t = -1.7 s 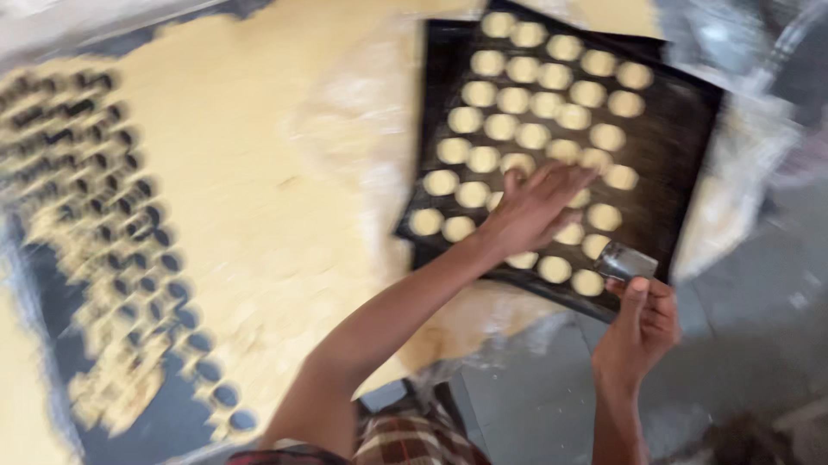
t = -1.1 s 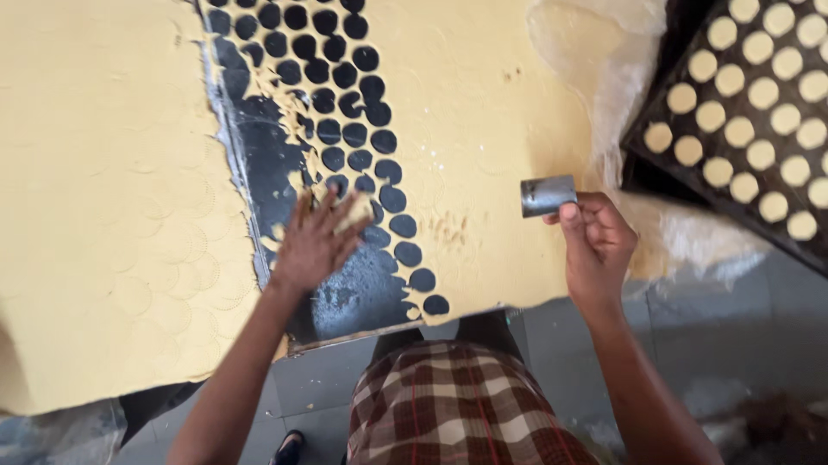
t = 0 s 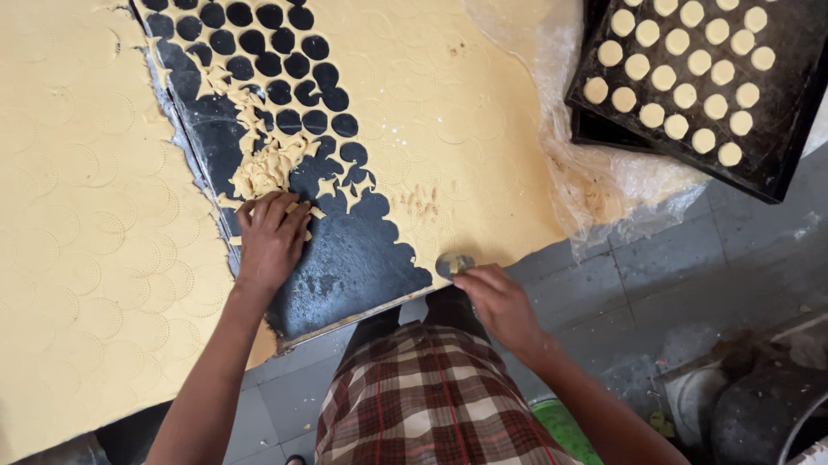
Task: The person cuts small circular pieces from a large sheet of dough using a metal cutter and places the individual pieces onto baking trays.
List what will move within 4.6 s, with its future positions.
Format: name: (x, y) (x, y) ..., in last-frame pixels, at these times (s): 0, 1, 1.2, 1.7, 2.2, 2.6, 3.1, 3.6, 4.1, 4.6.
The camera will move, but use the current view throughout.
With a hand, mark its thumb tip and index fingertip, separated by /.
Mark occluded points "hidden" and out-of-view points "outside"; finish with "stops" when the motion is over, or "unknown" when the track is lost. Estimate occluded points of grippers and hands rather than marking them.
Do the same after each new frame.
small metal cutter: (454, 266) (601, 206) (767, 145) (818, 144) (627, 186) (411, 240) (416, 241) (618, 161) outside (741, 190)
small dough round: (455, 266) (586, 203) (755, 129) (762, 76) hidden hidden hidden (798, 84) stops
small dough round: hidden hidden hidden hidden hidden (416, 236) (416, 236) (554, 173) (669, 107) (669, 107)
left hand: (310, 226)/(311, 210) (490, 223)/(500, 203) (635, 193)/(655, 171) (744, 94)/(780, 53) (660, 120)/(683, 70) (377, 227)/(382, 207) (384, 225)/(393, 205) (518, 176)/(529, 149) (761, 81)/(796, 48) (722, 123)/(748, 64)
right hand: (465, 290)/(456, 278) (630, 196)/(619, 204) (803, 152)/(782, 160) outside/(819, 161) (650, 195)/(638, 193) (435, 261)/(416, 251) (440, 263)/(418, 254) (647, 147)/(631, 158) outside (749, 201)/(742, 201)

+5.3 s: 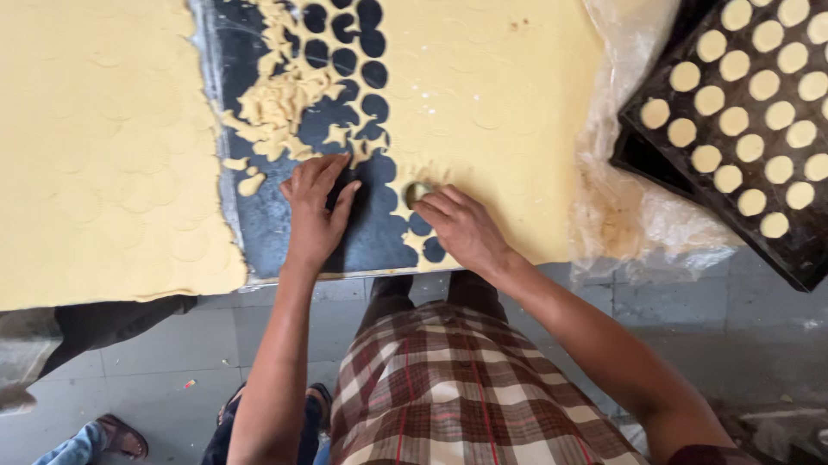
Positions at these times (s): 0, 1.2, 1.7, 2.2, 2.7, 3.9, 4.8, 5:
small metal cutter: (417, 195) hidden (443, 190) (401, 182) (708, 215) (454, 195) (576, 179) (807, 237)
small dough round: hidden hidden hidden (401, 179) (682, 215) (785, 271) stops
small dough round: hidden hidden hidden hidden hidden hidden (559, 190) (788, 229)
left hand: (358, 188)/(348, 158) (444, 186)/(421, 137) (382, 207)/(361, 171) (381, 218)/(348, 176) (556, 238)/(570, 192) (382, 209)/(359, 175) (423, 219)/(403, 176) (614, 248)/(644, 201)
right hand: (434, 222)/(416, 206) outside (458, 209)/(446, 198) (412, 197)/(403, 188) (747, 217)/(719, 230) (468, 220)/(458, 208) (607, 161)/(584, 183) outside/(794, 258)

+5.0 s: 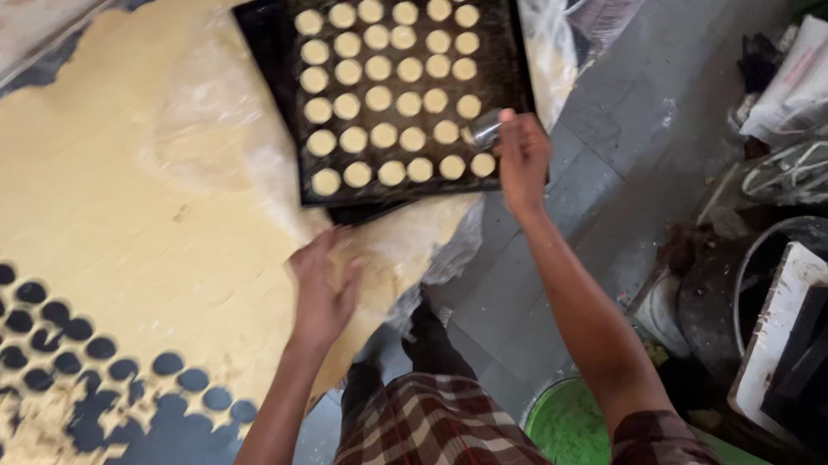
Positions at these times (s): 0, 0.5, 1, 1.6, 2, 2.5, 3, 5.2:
small metal cutter: (486, 128) (602, 138) (320, 244) (175, 311) (283, 254) (590, 80) (539, 124) (548, 121)
small dough round: (470, 134) (528, 125) (538, 123) stops
small dough round: hidden hidden hidden (174, 310) (288, 261) (515, 118) stops
left hand: (357, 263)/(328, 223) (523, 133)/(555, 73) (304, 279)/(285, 265) (206, 356)/(135, 365) (235, 331)/(165, 330) (513, 113)/(536, 50) (508, 133)/(510, 78) (504, 110)/(527, 60)
right hand: (501, 119)/(500, 145) (626, 135)/(607, 148) (337, 249)/(332, 242) (192, 315)/(179, 317) (288, 224)/(296, 244) (601, 87)/(594, 97) (560, 128)/(548, 138) (580, 123)/(573, 120)

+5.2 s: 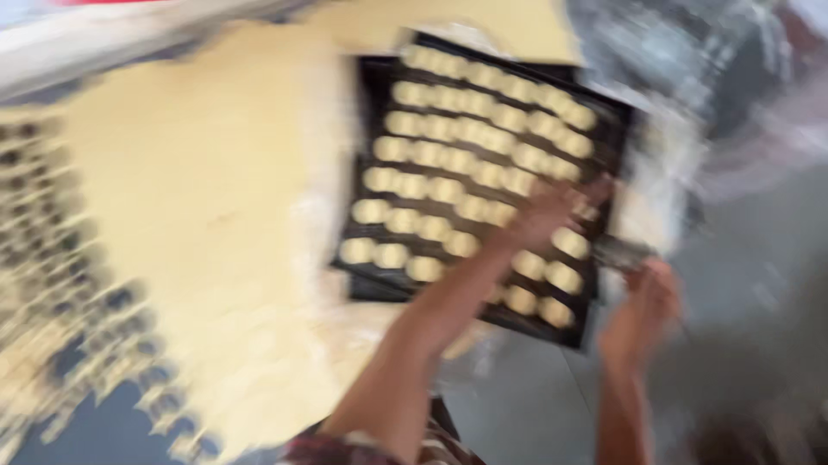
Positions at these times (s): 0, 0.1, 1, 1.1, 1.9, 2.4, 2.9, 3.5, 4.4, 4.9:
small metal cutter: (622, 256) (604, 236) (243, 291) (246, 281) (222, 228) (529, 226) (712, 180) (600, 204) (184, 190) (452, 199)
small dough round: hidden hidden hidden hidden hidden (509, 229) (643, 170) stops
small dough round: hidden hidden hidden hidden hidden hidden hidden hidden (185, 191) (442, 201)
left hand: (581, 225)/(623, 189) (564, 244)/(590, 204) (239, 317)/(225, 293) (234, 319)/(211, 292) (225, 319)/(188, 296) (391, 296)/(378, 254) (602, 192)/(647, 145) (563, 199)/(579, 141) (184, 300)/(138, 280) (206, 315)/(163, 294)
right hand: (656, 273)/(649, 266) (617, 261)/(623, 257) (255, 300)/(256, 289) (255, 289)/(255, 280) (221, 215)/(228, 219) (564, 213)/(553, 235) (733, 191)/(716, 186) (625, 209)/(610, 220) (197, 193)/(187, 194) (476, 183)/(469, 196)

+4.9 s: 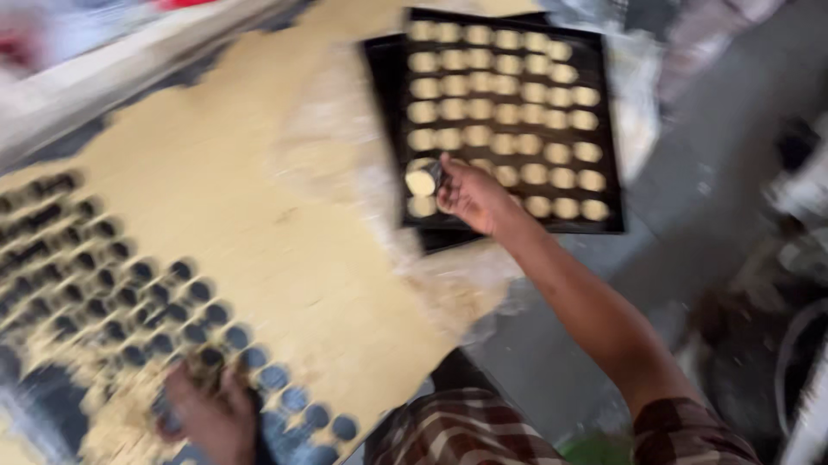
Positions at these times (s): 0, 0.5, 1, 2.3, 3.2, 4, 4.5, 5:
small metal cutter: (428, 177) (607, 39) (286, 219) (437, 162) (633, 205) (564, 169) (622, 310) outside
black baking tray: (507, 123) (507, 123) (507, 123) (507, 123) (489, 149) (575, 152) (576, 173) (687, 270)
small dough round: (419, 182) (584, 43) (587, 83) stops
small dough round: hidden hidden hidden (420, 167) outside stops
left hand: (231, 369)/(179, 364) (249, 316)/(209, 310) (213, 338)/(165, 337) (206, 354)/(154, 352) (356, 214)/(342, 197) unknown
right hand: (446, 155)/(443, 169) (625, 40)/(625, 38) (301, 205)/(298, 200) (449, 139)/(446, 150) (657, 209)/(635, 215) (583, 176)/(562, 181) (646, 326)/(626, 319) outside

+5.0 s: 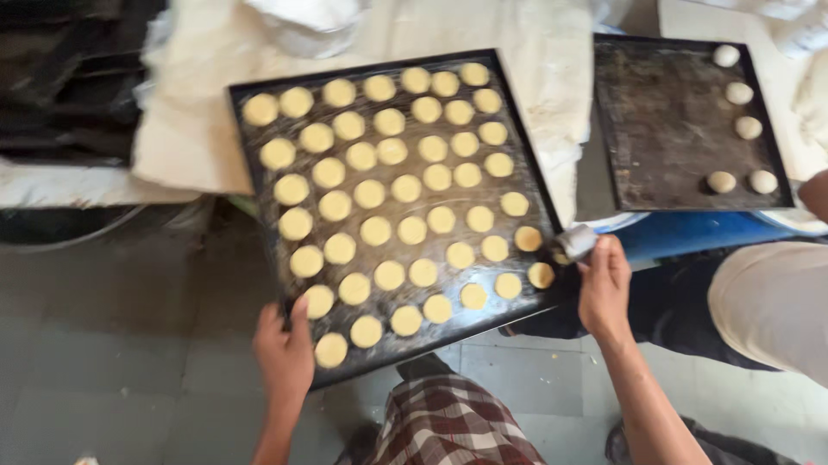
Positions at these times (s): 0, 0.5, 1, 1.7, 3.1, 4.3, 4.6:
small metal cutter: (574, 243) (599, 175) (578, 213) outside outside outside outside
black baking tray: (401, 207) (430, 165) (730, 139) hidden hidden hidden hidden
left hand: (301, 304)/(297, 307) (332, 210)/(317, 224) (375, 383)/(343, 357) outside outside outside outside
right hand: (602, 240)/(582, 243) (632, 164)/(610, 175) (623, 215)/(603, 224) outside outside outside outside

